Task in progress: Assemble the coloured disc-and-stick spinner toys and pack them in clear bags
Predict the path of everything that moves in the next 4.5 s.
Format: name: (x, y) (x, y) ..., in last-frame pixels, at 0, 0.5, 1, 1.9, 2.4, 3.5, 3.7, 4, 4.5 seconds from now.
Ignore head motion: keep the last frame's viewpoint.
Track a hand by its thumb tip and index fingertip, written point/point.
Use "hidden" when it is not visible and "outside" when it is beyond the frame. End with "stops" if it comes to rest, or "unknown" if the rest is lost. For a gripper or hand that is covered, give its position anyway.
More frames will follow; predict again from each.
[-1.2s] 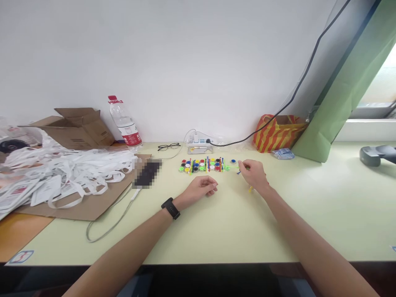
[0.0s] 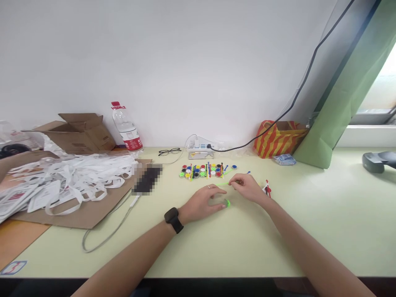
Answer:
green plastic disc: (228, 203) (228, 203) (215, 193) (215, 188) (216, 187) (216, 189) (215, 189) (216, 188) (217, 185)
green pointer stick: (224, 186) (215, 189) (221, 181) (217, 186) (217, 187) (218, 189) (216, 188) (214, 189) (218, 185)
left hand: (227, 207)/(228, 192) (226, 209)/(228, 208) (223, 198)/(224, 195) (221, 192)/(219, 187) (222, 192)/(224, 187) (221, 193)/(222, 191) (222, 192)/(220, 191) (218, 185)/(219, 186) (215, 184)/(216, 181)
right hand: (234, 185)/(229, 188) (225, 192)/(221, 193) (227, 185)/(223, 184) (223, 186)/(224, 187) (223, 189)/(222, 191) (226, 191)/(222, 193) (226, 189)/(222, 192) (226, 186)/(221, 187) (231, 183)/(229, 192)

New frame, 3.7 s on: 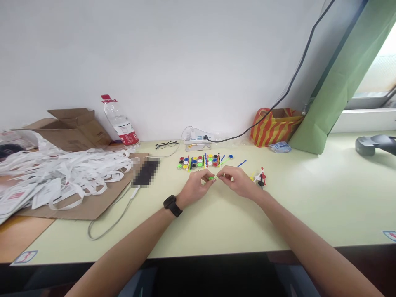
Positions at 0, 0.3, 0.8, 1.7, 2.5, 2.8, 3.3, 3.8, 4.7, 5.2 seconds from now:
green plastic disc: (211, 178) (212, 177) (213, 175) (216, 178) (213, 176) (212, 176) (214, 177) (214, 177) (215, 179) (236, 170)
green pointer stick: (212, 177) (210, 179) (214, 175) (216, 179) (214, 176) (214, 177) (215, 178) (215, 180) (216, 179) (236, 170)
left hand: (217, 181)/(215, 181) (213, 175)/(215, 176) (211, 174)/(211, 171) (215, 180)/(214, 177) (213, 176)/(210, 174) (213, 176)/(210, 174) (214, 177)/(212, 175) (214, 177)/(212, 175) (215, 177)/(214, 180) (217, 180)/(218, 179)
right hand: (221, 178)/(218, 181) (221, 175)/(217, 176) (225, 172)/(224, 180) (219, 179)/(221, 183) (224, 165)/(222, 175) (229, 161)/(234, 177) (221, 172)/(220, 179) (220, 172)/(219, 179) (215, 185)/(218, 181) (235, 172)/(239, 172)

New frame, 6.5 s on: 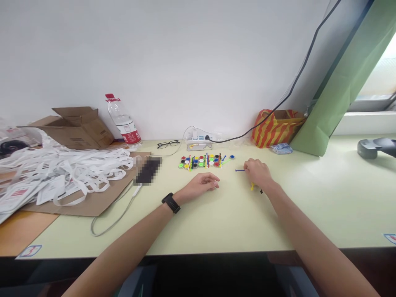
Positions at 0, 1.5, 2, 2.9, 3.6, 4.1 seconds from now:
blue plastic disc: (232, 157) (232, 157) (232, 156) (218, 183) (213, 177) (214, 178)
blue pointer stick: (241, 170) (240, 155) (238, 158) (224, 180) (214, 181) (213, 179)
left hand: (218, 184)/(220, 183) (219, 185)/(220, 183) (218, 185)/(220, 184) (219, 188)/(219, 182) (217, 183)/(216, 176) (219, 183)/(221, 179)
right hand: (249, 169)/(246, 171) (250, 162)/(243, 161) (246, 166)/(237, 162) (232, 178)/(232, 184) (221, 182)/(218, 179) (218, 181)/(220, 179)

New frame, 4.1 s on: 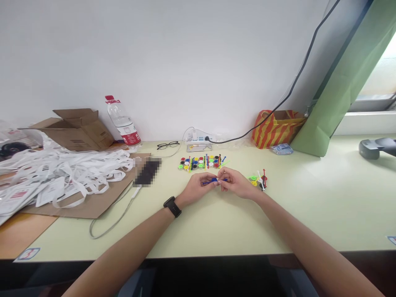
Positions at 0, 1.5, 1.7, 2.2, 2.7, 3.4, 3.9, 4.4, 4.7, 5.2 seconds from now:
left hand: (219, 184)/(221, 180) (213, 176)/(214, 172) (213, 176)/(214, 172) (212, 175)/(212, 172) (214, 178)/(214, 174) stops
right hand: (218, 182)/(220, 181) (225, 170)/(222, 156) (225, 171)/(221, 156) (228, 171)/(238, 184) (219, 179)/(221, 182) (218, 180)/(221, 183) (218, 180)/(221, 184) (228, 166)/(236, 186) (225, 167)/(227, 182) (223, 170)/(219, 179)

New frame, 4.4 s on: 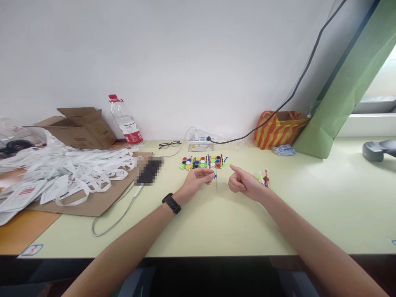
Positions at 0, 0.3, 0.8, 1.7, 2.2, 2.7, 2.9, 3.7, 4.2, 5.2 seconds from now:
green plastic disc: (257, 178) (257, 178) (257, 178) (257, 178) (257, 178) (257, 178) (257, 178) (245, 177) (219, 177) (219, 181)
green pointer stick: (258, 177) (258, 177) (258, 177) (258, 177) (258, 177) (258, 177) (258, 177) (243, 177) (219, 177) (219, 180)
blue plastic disc: (215, 176) (216, 177) (217, 177) (216, 176) (216, 175) (216, 177) (217, 178) (215, 183) (213, 184) hidden
bunch of assembled coloured spinners: (263, 180) (263, 180) (263, 180) (263, 180) (263, 180) (263, 180) (263, 180) (252, 187) (227, 197) (224, 198)
left hand: (216, 177)/(215, 174) (216, 178)/(216, 175) (217, 178)/(216, 176) (216, 177)/(215, 174) (217, 177)/(215, 174) (218, 178)/(216, 175) (217, 179)/(217, 176) (213, 182)/(215, 180) (209, 183)/(217, 179) (225, 195)/(227, 181)
right hand: (230, 166)/(238, 186) (227, 167)/(229, 182) (225, 170)/(221, 180) (227, 167)/(222, 172) (227, 167)/(224, 179) (226, 168)/(221, 179) (225, 169)/(220, 179) (244, 171)/(248, 174) (219, 186)/(216, 178) (238, 158)/(237, 153)

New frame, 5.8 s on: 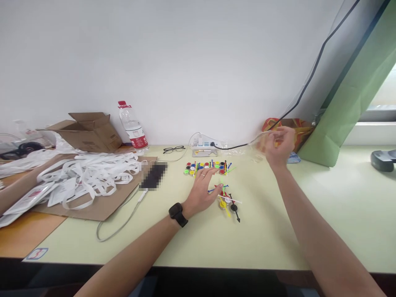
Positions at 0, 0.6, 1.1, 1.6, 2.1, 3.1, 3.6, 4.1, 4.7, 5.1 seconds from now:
clear plastic bag: (258, 146) (226, 202) (223, 197) (221, 197) (222, 201) (225, 194) (229, 195) (223, 172) (228, 173) (231, 186)
left hand: (222, 185)/(223, 172) (224, 181)/(226, 188) (221, 179)/(218, 186) (218, 177)/(213, 185) (218, 176)/(215, 181) (207, 167)/(210, 176) (215, 174)/(218, 180) (203, 166)/(204, 171) (207, 168)/(206, 165) (201, 166)/(211, 166)
right hand: (272, 137)/(275, 131) (228, 174)/(228, 170) (235, 166)/(231, 173) (231, 176)/(235, 185) (233, 180)/(239, 188) (227, 185)/(229, 188) (231, 185)/(233, 188) (239, 170)/(243, 173) (244, 161)/(234, 170) (252, 172)/(216, 181)

